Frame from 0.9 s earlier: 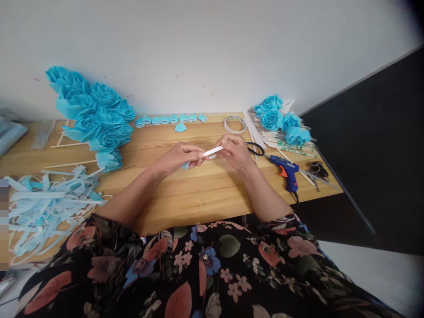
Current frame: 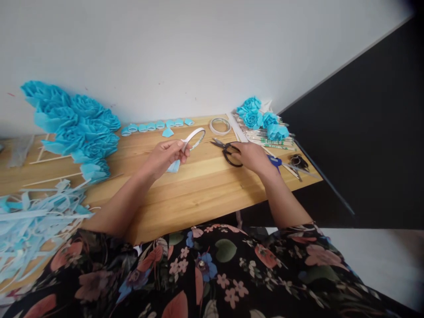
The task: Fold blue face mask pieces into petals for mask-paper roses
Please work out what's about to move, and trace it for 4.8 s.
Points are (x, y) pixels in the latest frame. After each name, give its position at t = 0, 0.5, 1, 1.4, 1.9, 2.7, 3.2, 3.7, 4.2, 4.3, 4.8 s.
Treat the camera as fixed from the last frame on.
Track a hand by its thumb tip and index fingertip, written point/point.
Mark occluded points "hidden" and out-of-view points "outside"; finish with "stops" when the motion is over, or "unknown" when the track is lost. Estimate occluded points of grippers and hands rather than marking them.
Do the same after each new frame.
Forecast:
thin white tape roll: (194, 140) (182, 139) (182, 139) (183, 139) (186, 141) (184, 139) (185, 140) (182, 141) (184, 141) stops
black-handled scissors: (229, 150) (231, 150) (203, 164) (200, 162) (200, 163) (201, 164) stops
left hand: (186, 141)/(188, 151) (176, 141)/(182, 152) (175, 148)/(183, 157) (178, 152)/(181, 163) (183, 157)/(184, 164) (181, 154)/(183, 163) (182, 153)/(182, 161) (174, 148)/(175, 159) (178, 151)/(180, 163) (180, 153)/(180, 164) (182, 155)/(181, 164)
right hand: (234, 152)/(231, 149) (224, 159)/(219, 139) (204, 166)/(190, 170) (201, 163)/(187, 169) (204, 163)/(186, 169) (205, 162)/(191, 171) (204, 165)/(190, 171) (210, 166)/(193, 168) (206, 168)/(192, 171) stops

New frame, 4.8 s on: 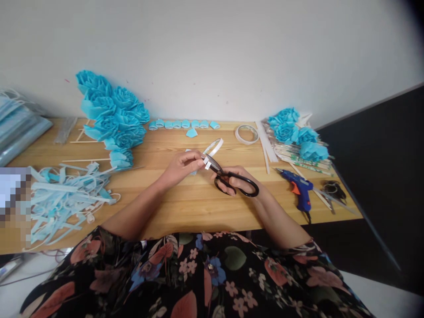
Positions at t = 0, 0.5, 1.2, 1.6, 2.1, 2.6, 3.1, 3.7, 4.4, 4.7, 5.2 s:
black-handled scissors: (226, 176) (226, 176) (226, 174) (226, 178) (226, 178) (224, 178) (223, 178) (226, 174) (227, 177) (221, 189) (225, 177)
left hand: (206, 161)/(202, 169) (206, 161)/(202, 169) (207, 159)/(204, 167) (198, 152)/(198, 165) (198, 154)/(198, 167) (207, 161)/(203, 171) (213, 170)/(206, 171) (214, 169)/(209, 174) (211, 164)/(205, 170) (206, 158)/(200, 167) (201, 155)/(201, 164)
right hand: (230, 180)/(212, 181) (229, 180)/(211, 180) (228, 178)/(211, 177) (233, 192)/(211, 181) (236, 184)/(212, 183) (231, 186)/(209, 182) (231, 186)/(208, 182) (230, 178)/(212, 180) (226, 184)/(212, 183) (222, 204)/(208, 195) (225, 181)/(212, 183)

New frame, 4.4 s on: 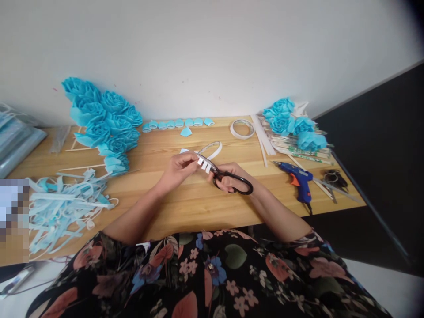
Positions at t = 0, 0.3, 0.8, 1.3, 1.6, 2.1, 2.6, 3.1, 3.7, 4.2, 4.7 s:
thin white tape roll: (209, 151) (205, 150) (202, 148) (207, 149) (207, 148) (206, 148) (208, 146) (206, 140) (243, 129) stops
black-handled scissors: (222, 174) (217, 187) (220, 175) (221, 174) (220, 173) (219, 172) (224, 170) (230, 181) (304, 203) (269, 186) (233, 194)
left hand: (204, 163)/(200, 169) (200, 157)/(195, 166) (195, 154)/(196, 163) (200, 158)/(197, 167) (200, 157)/(197, 168) (200, 156)/(197, 167) (199, 157)/(199, 165) (204, 150)/(202, 155) (241, 138)/(238, 137) (231, 124)/(231, 117) (184, 150)/(187, 149)
right hand: (221, 181)/(208, 181) (219, 202)/(205, 194) (220, 179)/(208, 181) (219, 179)/(207, 180) (218, 178)/(207, 179) (218, 178)/(208, 178) (217, 175)/(208, 176) (223, 199)/(209, 172) (315, 223)/(279, 187) (270, 182)/(253, 182) (245, 171)/(239, 167)

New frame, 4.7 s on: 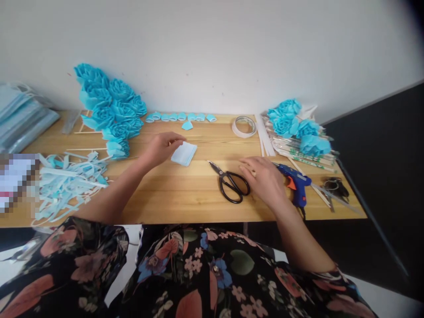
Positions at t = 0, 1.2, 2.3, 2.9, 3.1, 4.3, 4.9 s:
blue and white face mask piece: (184, 154) (184, 167) (185, 164) (186, 153) (189, 149) (181, 145) (181, 146)
left hand: (182, 141)/(185, 141) (186, 163)/(189, 164) (185, 164)/(182, 171) (176, 141)/(179, 161) (181, 146)/(191, 165) (179, 144)/(188, 149) (182, 145)/(188, 152)
right hand: (239, 167)/(235, 163) (190, 169)/(192, 172) (189, 164)/(189, 169) (197, 154)/(197, 155) (196, 153)/(195, 155) (192, 151)/(189, 153) (195, 151)/(192, 147)

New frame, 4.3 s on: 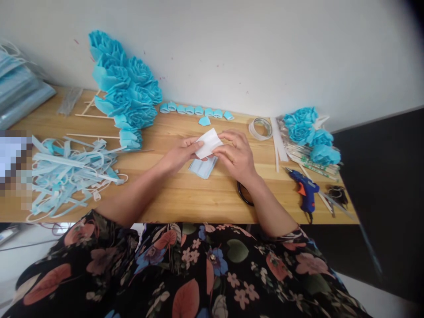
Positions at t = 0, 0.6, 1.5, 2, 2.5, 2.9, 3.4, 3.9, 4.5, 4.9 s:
left hand: (208, 142)/(211, 148) (211, 144)/(211, 150) (213, 156)/(212, 151) (210, 154)/(211, 139) (213, 148)/(210, 132) (213, 150)/(205, 159) (210, 144)/(202, 153) (213, 149)/(205, 159) (214, 151)/(207, 161) (217, 156)/(209, 162)
right hand: (216, 151)/(212, 152) (219, 151)/(217, 147) (217, 153)/(218, 151) (216, 153)/(218, 138) (214, 155)/(215, 133) (212, 154)/(213, 135) (222, 152)/(217, 135) (217, 154)/(211, 158) (217, 152)/(218, 152) (217, 151)/(219, 151)

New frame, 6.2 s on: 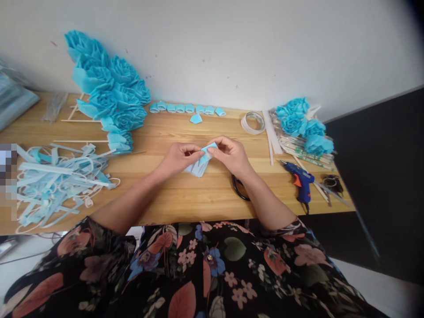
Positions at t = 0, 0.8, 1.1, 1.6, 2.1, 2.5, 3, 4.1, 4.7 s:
right hand: (207, 150)/(207, 147) (213, 153)/(205, 153) (212, 154)/(203, 154) (202, 152)/(208, 158) (208, 148)/(214, 154) (205, 150)/(210, 154) (206, 151)/(214, 156) (207, 151)/(214, 154) (207, 148)/(209, 153)

